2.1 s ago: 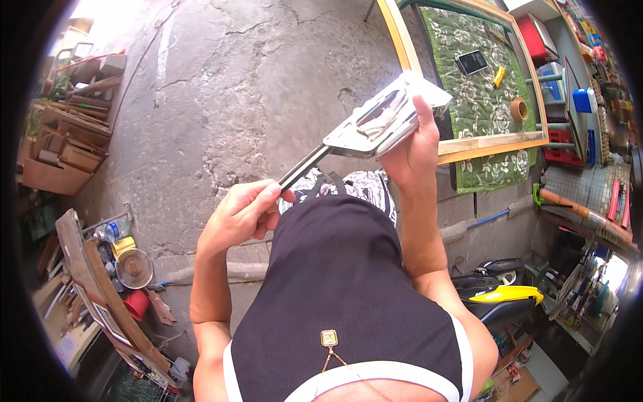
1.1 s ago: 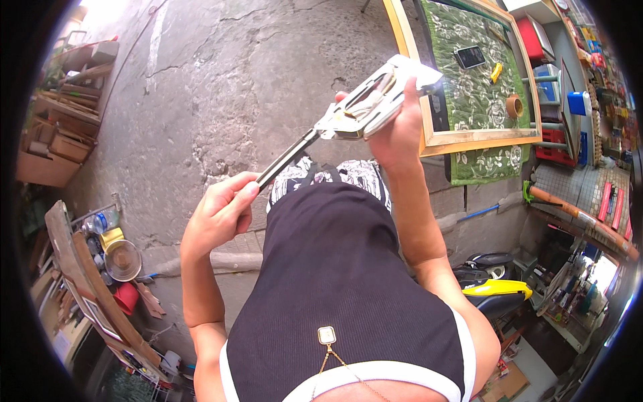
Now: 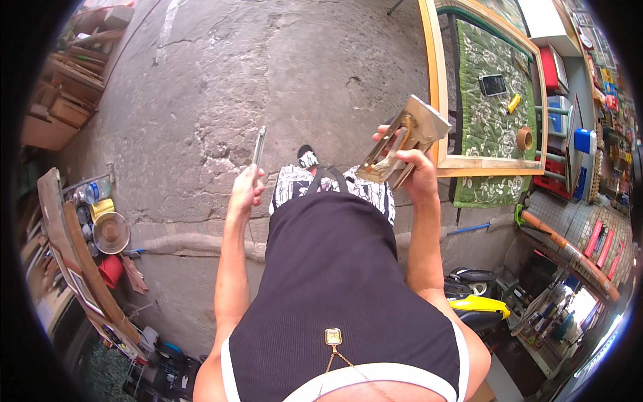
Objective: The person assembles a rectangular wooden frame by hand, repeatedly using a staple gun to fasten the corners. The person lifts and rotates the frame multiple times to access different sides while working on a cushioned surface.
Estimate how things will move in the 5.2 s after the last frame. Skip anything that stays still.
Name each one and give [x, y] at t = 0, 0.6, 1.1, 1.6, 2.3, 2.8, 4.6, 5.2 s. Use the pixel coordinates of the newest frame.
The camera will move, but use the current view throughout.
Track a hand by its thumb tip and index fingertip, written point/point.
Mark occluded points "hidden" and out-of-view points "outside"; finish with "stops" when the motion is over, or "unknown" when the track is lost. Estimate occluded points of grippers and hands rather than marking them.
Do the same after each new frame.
metal staple gun: [405, 143] [348, 43] [310, 38] [291, 67] [276, 69] [362, 31] [513, 71] [492, 11]
metal staple magazine rail: [258, 156] [313, 67] hidden hidden hidden hidden [497, 35] [469, 4]
left hand: [254, 166]/[262, 174] [304, 83]/[312, 83] [261, 73]/[257, 75] [272, 61]/[266, 61] [275, 62]/[272, 66] outside/[333, 1] [548, 85]/[535, 98] [524, 16]/[519, 27]
right hand: [402, 153]/[393, 127] [372, 46]/[346, 37] [321, 34]/[314, 39] [291, 64]/[287, 69] [278, 70]/[274, 67] [364, 36]/[356, 20] [507, 82]/[515, 78] [507, 38]/[501, 8]

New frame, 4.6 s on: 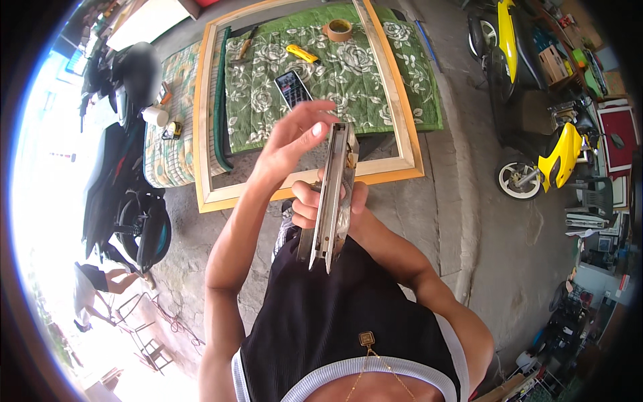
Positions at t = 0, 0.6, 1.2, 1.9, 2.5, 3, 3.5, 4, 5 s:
metal staple gun: [335, 196] [230, 180] [199, 175] [209, 164] [223, 165] [212, 167] [224, 169] [228, 168] [337, 156]
metal staple magazine rail: [306, 241] [260, 241] [259, 201] [259, 187] [244, 179] [251, 185] [246, 180] [248, 180] hidden
left hand: [328, 133]/[333, 111] [200, 123]/[223, 129] [167, 151]/[189, 147] [162, 152]/[189, 141] [174, 153]/[197, 143] [165, 160]/[189, 147] [172, 161]/[200, 142] [177, 155]/[206, 138] [331, 150]/[335, 145]
right hand: [359, 213]/[345, 196] [259, 155]/[219, 176] [260, 225]/[249, 215] [286, 203]/[282, 204] [266, 185]/[270, 175] [285, 203]/[289, 208] [277, 201]/[281, 206] [276, 207]/[282, 206] [346, 164]/[350, 164]

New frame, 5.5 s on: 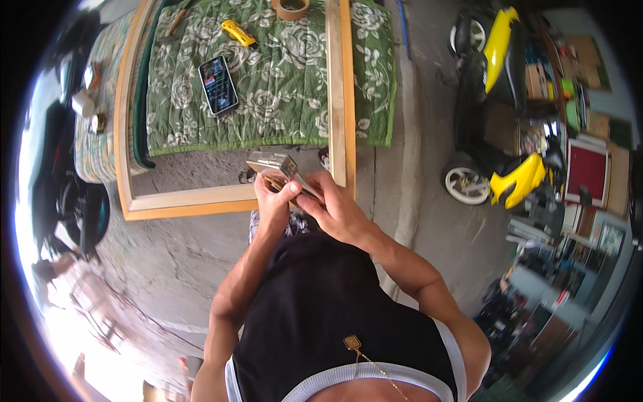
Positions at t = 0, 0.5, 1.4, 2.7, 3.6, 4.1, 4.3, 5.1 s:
metal staple gun: [282, 176] [366, 138] [350, 153] [348, 154] [347, 193] stops
left hand: [296, 184]/[286, 172] [327, 194]/[308, 202] [342, 180]/[333, 180] [339, 179]/[329, 179] [297, 186]/[302, 185] [303, 184]/[308, 184] stops
right hand: [300, 201]/[307, 186] [383, 145]/[372, 132] [363, 148]/[347, 138] [359, 146]/[345, 139] [350, 206]/[354, 191] [349, 208]/[351, 189] [351, 206]/[355, 188] [344, 209]/[350, 192]

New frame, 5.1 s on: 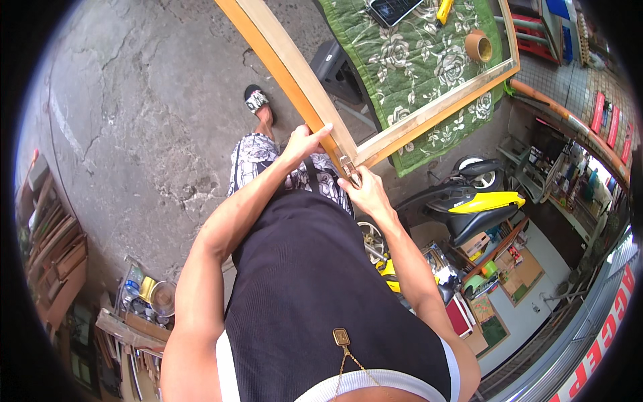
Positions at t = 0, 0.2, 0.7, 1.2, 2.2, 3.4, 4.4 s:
metal staple gun: [351, 172] [337, 148] [324, 124] [326, 124] [299, 83] [257, 34] [253, 26]
left hand: [328, 125]/[325, 128] [303, 94]/[305, 99] [300, 74]/[298, 79] [302, 76]/[302, 80] [266, 30]/[268, 38] outside outside/[241, 3]
right hand: [342, 181]/[353, 173] [327, 164]/[342, 158] [312, 138]/[329, 137] [321, 140]/[333, 131] [291, 96]/[309, 94] [252, 46]/[271, 43] [244, 37]/[265, 40]

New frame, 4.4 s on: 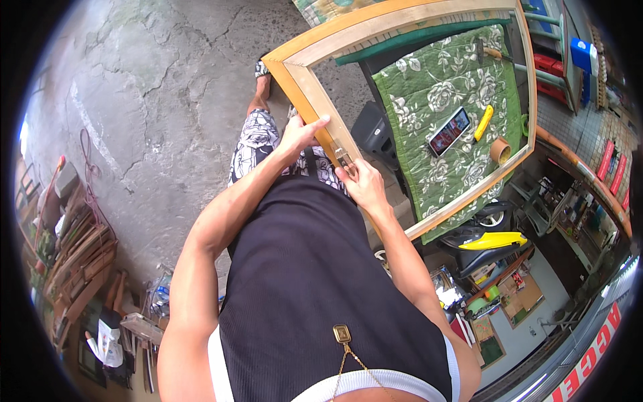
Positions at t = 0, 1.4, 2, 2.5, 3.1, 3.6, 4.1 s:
metal staple gun: [347, 165] [328, 145] [314, 121] [333, 132] [421, 62] [423, 74] [423, 74]
left hand: [327, 117]/[325, 117] [295, 74]/[295, 78] [296, 78]/[296, 81] [294, 88]/[292, 87] [291, 86]/[287, 82] [242, 83]/[240, 89] [207, 60]/[207, 66]
right hand: [339, 172]/[351, 169] [318, 152]/[334, 146] [300, 130]/[320, 124] [318, 130]/[335, 139] [403, 63]/[425, 74] outside outside

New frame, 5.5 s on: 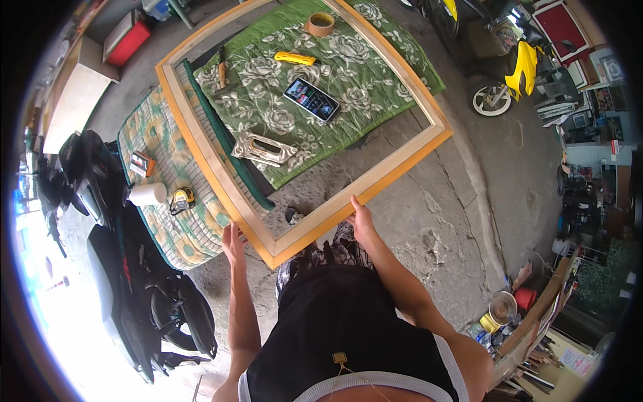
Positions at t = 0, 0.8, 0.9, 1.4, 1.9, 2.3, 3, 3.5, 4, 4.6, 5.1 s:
metal staple gun: [264, 150] [264, 150] [264, 150] [264, 150] [264, 150] [264, 150] [264, 150] [264, 150] [311, 165] [429, 125] [444, 120]
rectangular wooden frame: [298, 116] [308, 118] [309, 116] [308, 109] [311, 87] [298, 100] [303, 108] stops
left hand: [232, 224]/[237, 225] [186, 112]/[175, 111] [187, 102]/[175, 100] [191, 71]/[181, 59] [163, 124]/[148, 118] [200, 202]/[185, 216] [227, 215]/[209, 231] [289, 237]/[267, 253] [327, 203]/[309, 201] [427, 121]/[411, 128] [454, 113]/[432, 118]
right hand: [353, 196]/[349, 198] [404, 195]/[398, 197] [405, 195]/[399, 197] [410, 193]/[405, 202] [460, 134]/[459, 146] [427, 55]/[431, 61] [396, 46]/[407, 39] [267, 174]/[252, 153] [311, 168]/[305, 154] [440, 127]/[430, 120] [458, 120]/[444, 116]

